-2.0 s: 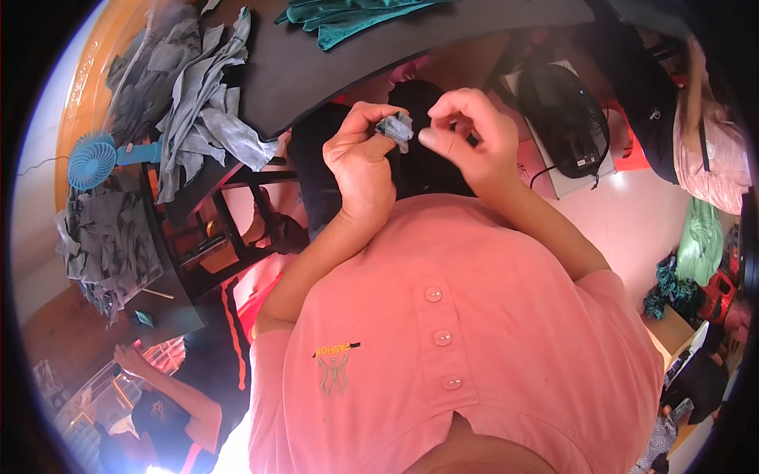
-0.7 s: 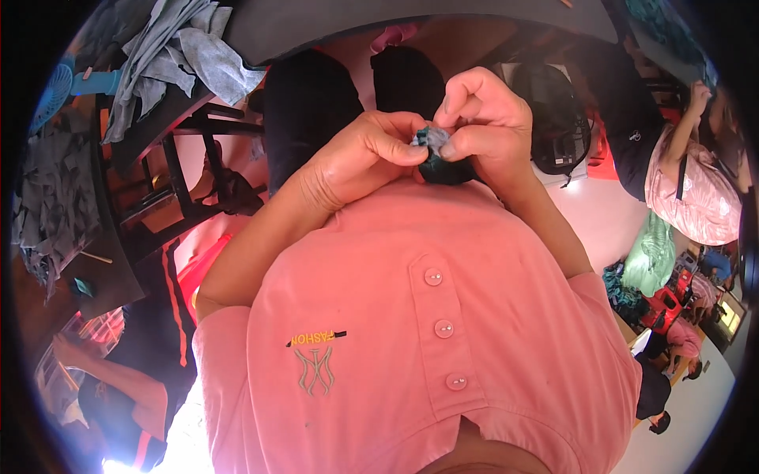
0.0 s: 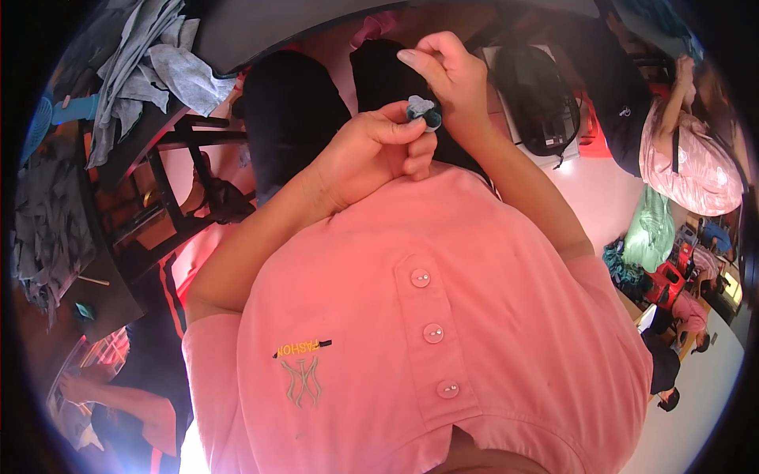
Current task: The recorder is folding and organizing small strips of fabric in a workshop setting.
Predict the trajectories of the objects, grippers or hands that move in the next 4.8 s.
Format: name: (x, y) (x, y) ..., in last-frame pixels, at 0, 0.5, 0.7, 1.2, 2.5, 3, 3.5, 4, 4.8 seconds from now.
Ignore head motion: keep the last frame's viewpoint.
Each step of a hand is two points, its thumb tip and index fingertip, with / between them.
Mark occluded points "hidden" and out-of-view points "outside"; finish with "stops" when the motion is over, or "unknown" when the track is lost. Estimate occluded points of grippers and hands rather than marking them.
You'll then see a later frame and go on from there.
teal velvet fabric strip with grey reverse: (423, 114) (410, 110) (423, 122) (420, 119) (432, 124) (434, 141) (442, 151) (413, 127) (360, 93)
left hand: (421, 120)/(426, 124) (413, 106)/(416, 115) (411, 113)/(419, 130) (397, 107)/(414, 130) (412, 132)/(429, 145) (426, 160)/(435, 157) (437, 177)/(438, 176) (412, 135)/(449, 164) (310, 133)/(403, 176)
right hand: (404, 54)/(421, 54) (407, 72)/(422, 74) (416, 67)/(429, 68) (444, 101)/(442, 96) (421, 144)/(411, 118) (454, 139)/(447, 121) (424, 85)/(424, 84) (339, 103)/(342, 90) (388, 95)/(381, 76)

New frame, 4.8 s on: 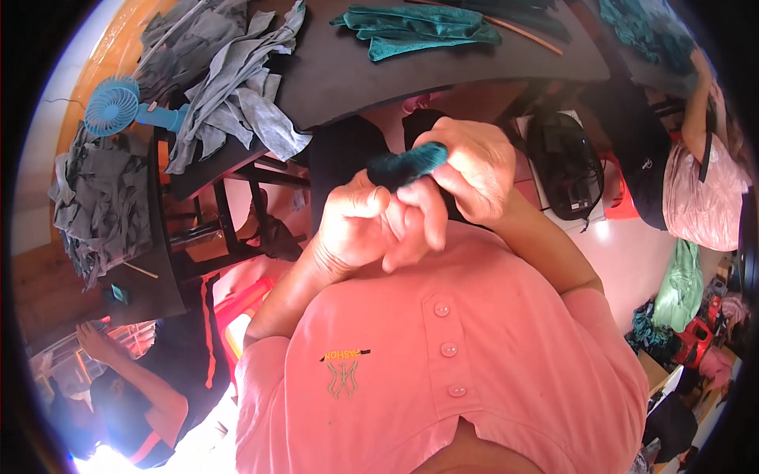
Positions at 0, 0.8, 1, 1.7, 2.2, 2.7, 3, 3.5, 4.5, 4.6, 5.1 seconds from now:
teal velvet fabric strip with grey reverse: (407, 165) (382, 134) (385, 135) (386, 147) (507, 105) (476, 157) (475, 163) (458, 139) (464, 134) (464, 135) (454, 147)
left hand: (371, 191)/(434, 229) (326, 140)/(427, 144) (331, 138)/(426, 142) (387, 163)/(404, 140) (436, 211)/(452, 171) (472, 183)/(477, 141) (465, 176)/(453, 164) (449, 154)/(442, 141) (454, 154)/(454, 156) (454, 156)/(455, 157) (438, 162)/(439, 165)
right hand: (427, 167)/(423, 152) (438, 155)/(434, 130) (423, 142)/(427, 127) (451, 117)/(430, 133) (575, 94)/(565, 88) (493, 166)/(484, 151) (502, 164)/(501, 142) (498, 147)/(509, 144) (476, 138)/(471, 144) (475, 137)/(470, 143) (480, 150)/(477, 134)

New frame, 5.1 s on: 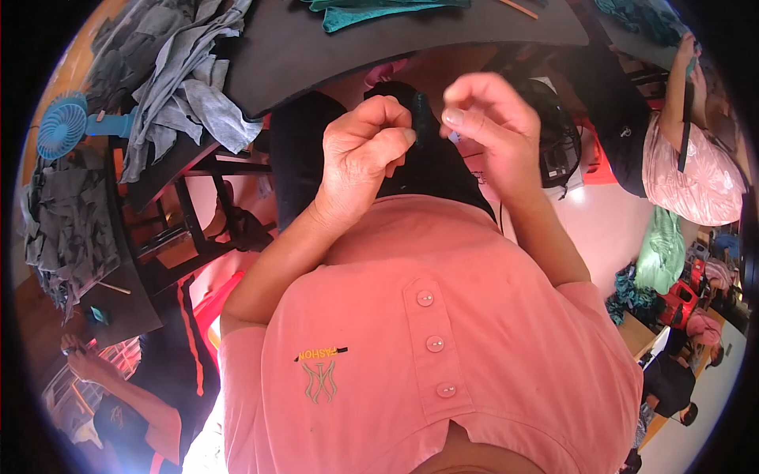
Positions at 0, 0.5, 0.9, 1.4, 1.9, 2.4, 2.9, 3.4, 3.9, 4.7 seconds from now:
teal velvet fabric strip with grey reverse: (421, 118) (429, 125) (471, 152) (488, 110) (484, 133) (501, 118) outside outside stops
grey fabric strip with teal velvet inside: hidden hidden hidden hidden hidden hidden hidden (191, 40) outside (413, 137)
left hand: (404, 135)/(406, 138) (430, 135)/(414, 125) (447, 160)/(442, 155) (461, 136)/(461, 151) (438, 143)/(427, 143) (455, 112)/(445, 107) outside (185, 42)/(180, 35) outside (412, 158)/(399, 141)
right hand: (450, 119)/(446, 102) (436, 121)/(432, 109) (489, 120)/(461, 89) (525, 74)/(516, 80) (549, 109)/(541, 112) (563, 108)/(561, 111) outside outside (381, 5)/outside (435, 133)/(433, 102)

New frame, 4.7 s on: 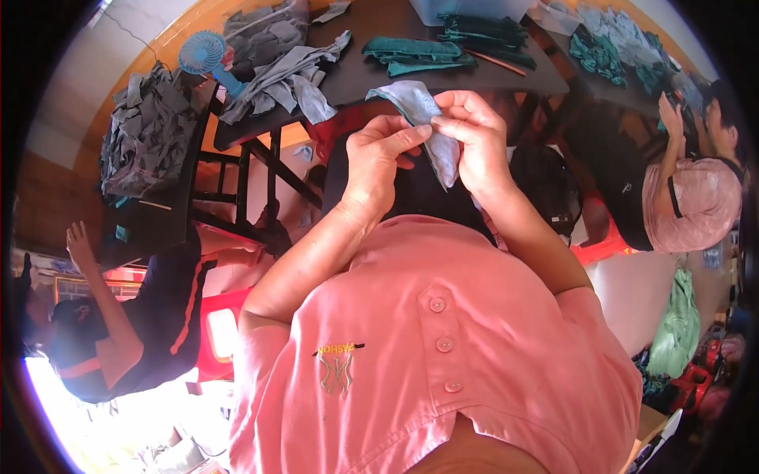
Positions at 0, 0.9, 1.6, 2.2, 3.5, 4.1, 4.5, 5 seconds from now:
grey fabric strip with teal velvet inside: (425, 121) (427, 157) (389, 160) (383, 168) (409, 166) (400, 159) (408, 155) (406, 161)
left hand: (421, 128)/(417, 127) (405, 139)/(411, 144) (393, 160)/(389, 161) (386, 174)/(381, 158) (405, 166)/(406, 169) (396, 161)/(396, 162) (403, 157)/(404, 159) (398, 157)/(401, 160)
right hand: (438, 120)/(438, 102) (434, 137)/(436, 123) (393, 147)/(392, 154) (393, 169)/(392, 173) (419, 161)/(415, 166) (409, 158)/(411, 162) stops

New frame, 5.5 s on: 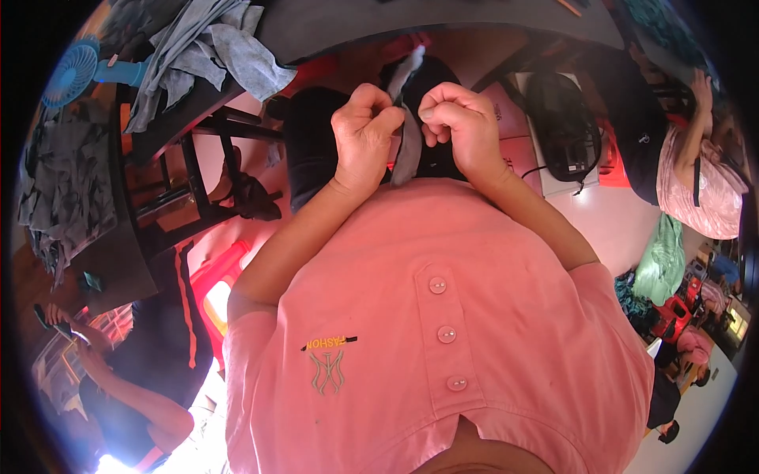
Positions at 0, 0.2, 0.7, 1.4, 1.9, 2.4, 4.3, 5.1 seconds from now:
grey fabric strip with teal velvet inside: (407, 116) (411, 107) (416, 94) (436, 92) (419, 89) (421, 110) (399, 112) (410, 121)
left hand: (407, 113)/(400, 113) (406, 105)/(402, 105) (419, 116)/(418, 112) (425, 105)/(427, 99) (408, 88)/(421, 77) (409, 105)/(429, 96) (385, 119)/(410, 92) (398, 123)/(415, 102)
right hand: (429, 112)/(426, 117) (426, 102)/(422, 106) (431, 107)/(430, 107) (443, 106)/(441, 109) (433, 99)/(437, 96) (439, 120)/(444, 118) (421, 128)/(415, 113) (436, 107)/(433, 105)

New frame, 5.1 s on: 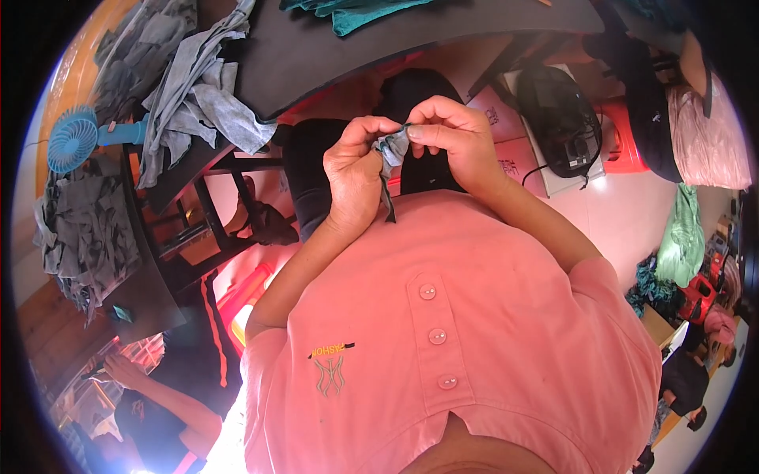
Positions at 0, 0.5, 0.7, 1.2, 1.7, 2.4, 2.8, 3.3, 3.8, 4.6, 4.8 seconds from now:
grey fabric strip with teal velvet inside: (393, 148) (404, 161) (406, 159) (380, 136) (381, 126) (397, 135) (413, 141) (423, 146) (420, 149) (366, 129) (368, 136)
left hand: (383, 152)/(394, 130) (399, 156)/(414, 137) (406, 152)/(420, 138) (370, 144)/(383, 121) (376, 129)/(381, 109) (390, 138)/(393, 122) (409, 140)/(411, 138) (421, 145)/(424, 148) (416, 161)/(428, 170) (348, 141)/(378, 193) (353, 133)/(394, 147)
right hand: (415, 132)/(413, 129) (424, 146)/(428, 146) (426, 149)/(430, 147) (399, 156)/(401, 125) (395, 130)/(384, 107) (411, 141)/(405, 122) (419, 127)/(420, 113) (418, 125)/(419, 129) (369, 125)/(377, 127) (465, 229)/(434, 228) (413, 132)/(405, 114)

